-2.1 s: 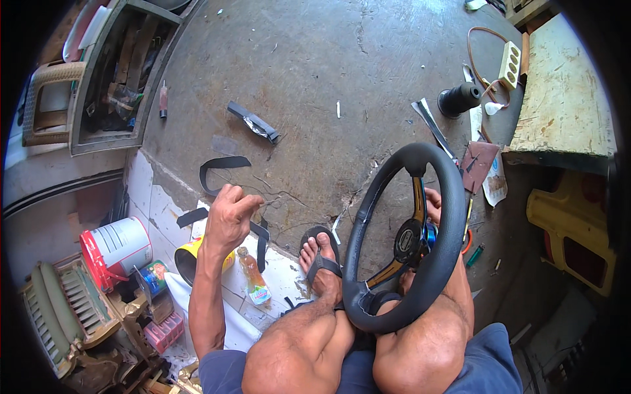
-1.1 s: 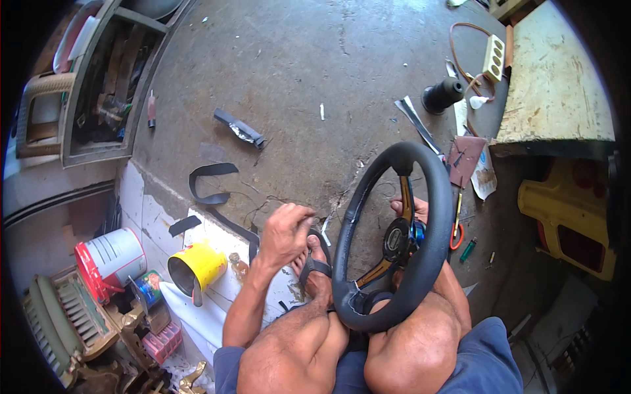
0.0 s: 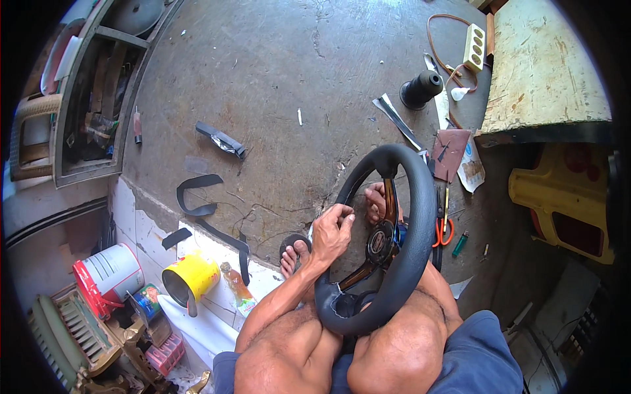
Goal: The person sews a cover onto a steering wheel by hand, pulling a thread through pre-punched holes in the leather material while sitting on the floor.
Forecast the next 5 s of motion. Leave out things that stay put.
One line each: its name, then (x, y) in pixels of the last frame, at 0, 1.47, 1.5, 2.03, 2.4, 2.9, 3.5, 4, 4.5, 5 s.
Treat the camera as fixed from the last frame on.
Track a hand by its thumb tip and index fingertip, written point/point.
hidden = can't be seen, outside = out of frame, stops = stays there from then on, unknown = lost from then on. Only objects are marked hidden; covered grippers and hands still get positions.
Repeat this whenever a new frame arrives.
sewing needle with black thread: (351, 214) (352, 205) (352, 205) (345, 210) (336, 213) (344, 215) (350, 212) stops
left hand: (352, 215)/(349, 210) (349, 216)/(347, 214) (350, 217)/(347, 214) (342, 216)/(340, 214) (331, 216)/(330, 213) (340, 220)/(339, 217) (346, 222)/(344, 219) stops
right hand: (367, 191)/(370, 194) (357, 200)/(357, 193) (357, 201)/(357, 193) (362, 203)/(363, 203) (357, 196)/(356, 191) (369, 190)/(374, 188) (355, 203)/(354, 203) (357, 203)/(353, 202) (359, 200)/(358, 201) (363, 196)/(360, 200)

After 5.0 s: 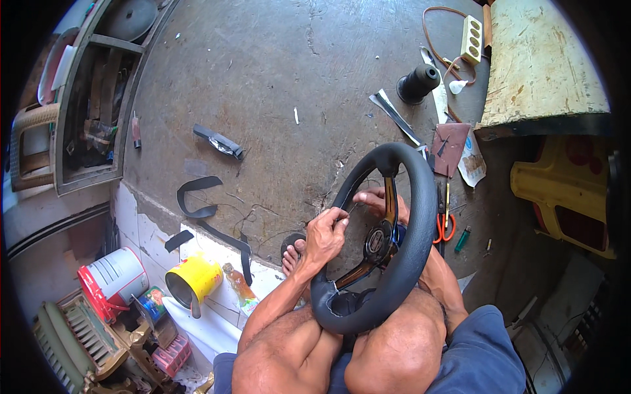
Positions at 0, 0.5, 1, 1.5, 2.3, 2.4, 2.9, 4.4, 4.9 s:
sewing needle with black thread: (349, 212) (346, 212) (349, 211) (321, 207) (323, 204) (317, 204) (177, 216) (328, 234) (332, 235)
left hand: (344, 221)/(344, 217) (342, 221)/(342, 216) (344, 220)/(343, 217) (315, 212)/(314, 211) (318, 209)/(320, 206) (307, 208)/(309, 206) (178, 216)/(177, 215) (325, 232)/(320, 225) (327, 233)/(321, 227)
right hand: (362, 194)/(360, 197) (369, 189)/(368, 189) (359, 205)/(359, 202) (428, 191)/(424, 204) (335, 204)/(330, 203) (347, 201)/(348, 208) (445, 199)/(441, 217) (341, 240)/(340, 237) (339, 237)/(341, 236)

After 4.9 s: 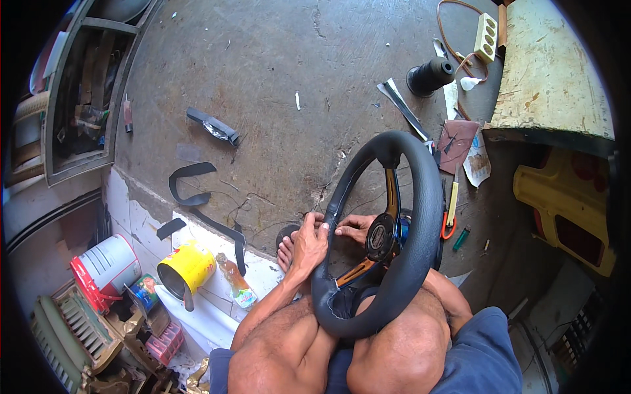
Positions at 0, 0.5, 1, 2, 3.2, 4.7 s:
sewing needle with black thread: (330, 227) (330, 227) (334, 227) (327, 222) (240, 185) (200, 200)
left hand: (325, 225)/(320, 218) (325, 224)/(320, 217) (333, 231)/(329, 222) (327, 231)/(326, 224) (227, 184)/(226, 183) (187, 196)/(180, 193)
right hand: (338, 229)/(340, 228) (335, 226)/(336, 229) (340, 235)/(339, 231) (449, 206)/(443, 206) (452, 205)/(445, 207) (437, 225)/(432, 230)

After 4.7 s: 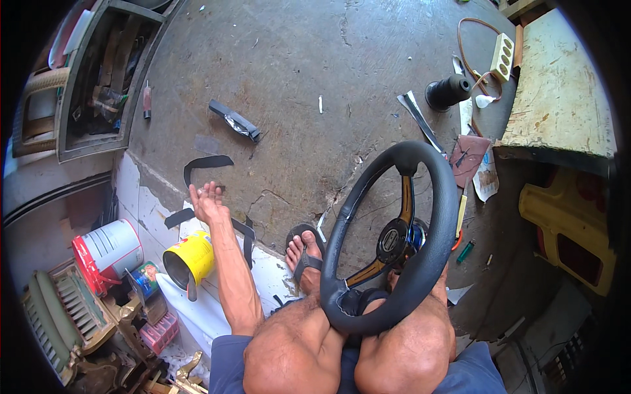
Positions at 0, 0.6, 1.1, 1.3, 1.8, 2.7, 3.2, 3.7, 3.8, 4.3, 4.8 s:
sewing needle with black thread: (209, 194) (209, 186) (269, 179) (309, 180) (327, 164) (339, 198) (344, 199) stops
left hand: (197, 189)/(190, 186) (192, 183)/(186, 175) (247, 171)/(243, 156) (288, 168)/(286, 156) (320, 170)/(312, 157) (332, 201)/(333, 197) stops
right hand: (442, 235)/(436, 239) (443, 247)/(443, 244) (383, 203)/(375, 189) (353, 198)/(344, 185) (346, 189)/(344, 190) (358, 190)/(354, 181) (352, 192)/(348, 193) (358, 186)/(357, 183) (358, 186)/(356, 184) (355, 191)/(352, 191) (352, 192)/(351, 185)

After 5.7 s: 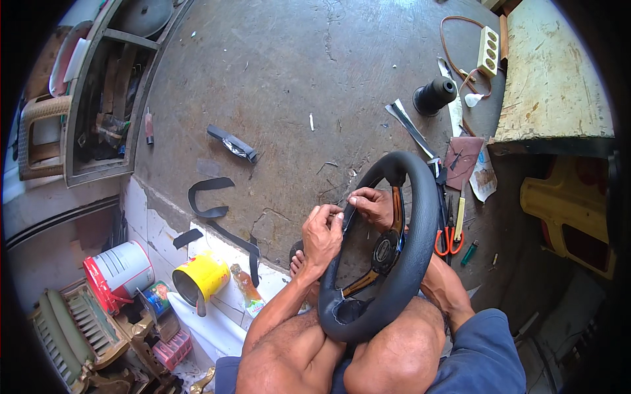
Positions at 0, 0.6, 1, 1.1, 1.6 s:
black leather-covered steering wheel: (380, 247) (384, 247) (382, 247) (382, 246) (375, 235)
sewing needle with black thread: (344, 210) (316, 199) (281, 195) (267, 190) (117, 186)
left hand: (339, 214)/(338, 212) (311, 206)/(309, 204) (278, 200)/(275, 198) (267, 197)/(264, 195) (121, 197)/(120, 196)
right hand: (350, 198)/(348, 198) (385, 209)/(380, 207) (441, 206)/(438, 207) (445, 202)/(441, 205) (350, 219)/(336, 199)

